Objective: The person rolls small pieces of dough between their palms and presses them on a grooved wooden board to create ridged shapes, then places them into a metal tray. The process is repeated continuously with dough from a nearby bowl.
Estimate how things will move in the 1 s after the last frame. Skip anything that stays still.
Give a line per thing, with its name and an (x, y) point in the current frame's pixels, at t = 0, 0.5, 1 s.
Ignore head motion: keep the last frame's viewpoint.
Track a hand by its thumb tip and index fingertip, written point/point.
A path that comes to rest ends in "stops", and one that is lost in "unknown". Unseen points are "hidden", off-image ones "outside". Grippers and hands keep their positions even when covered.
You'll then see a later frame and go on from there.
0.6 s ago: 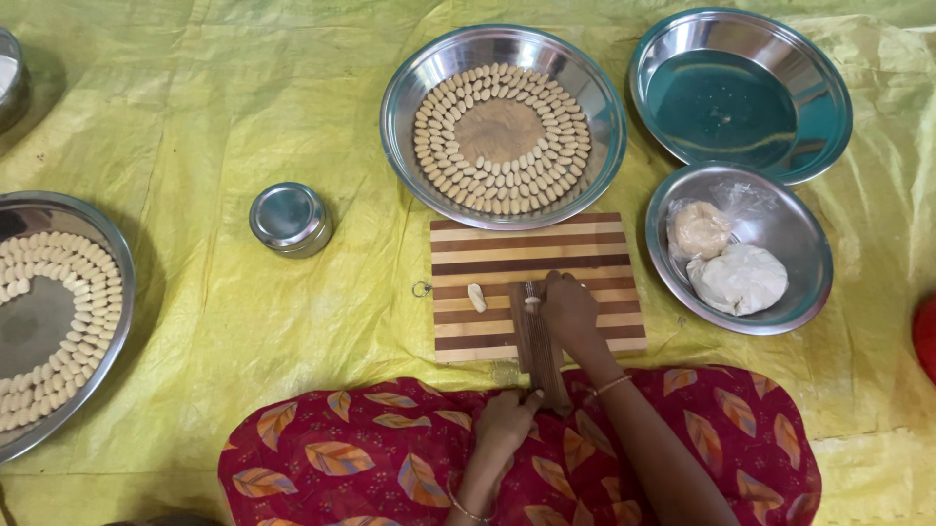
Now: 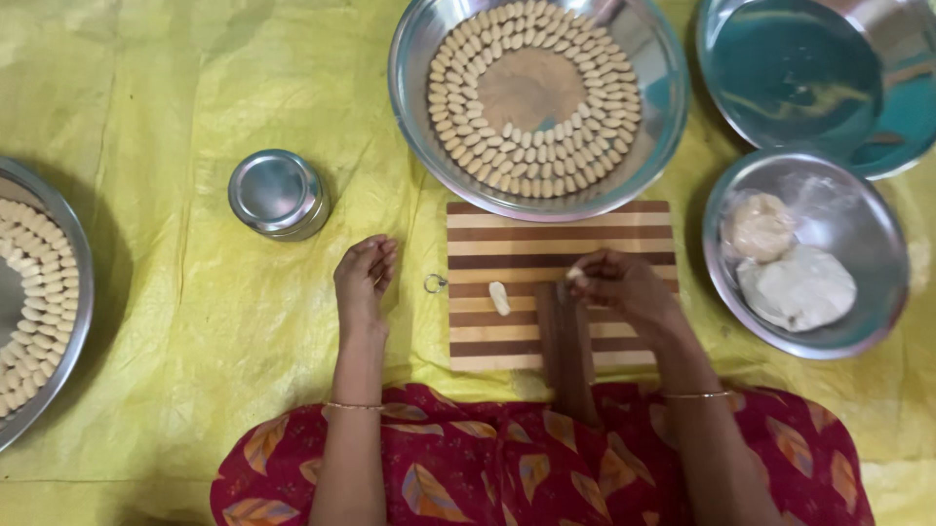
small ridged dough piece: (575, 273) (518, 112) (517, 132)
right hand: (578, 273)/(574, 264) (525, 104)/(522, 101) (522, 127)/(523, 117)

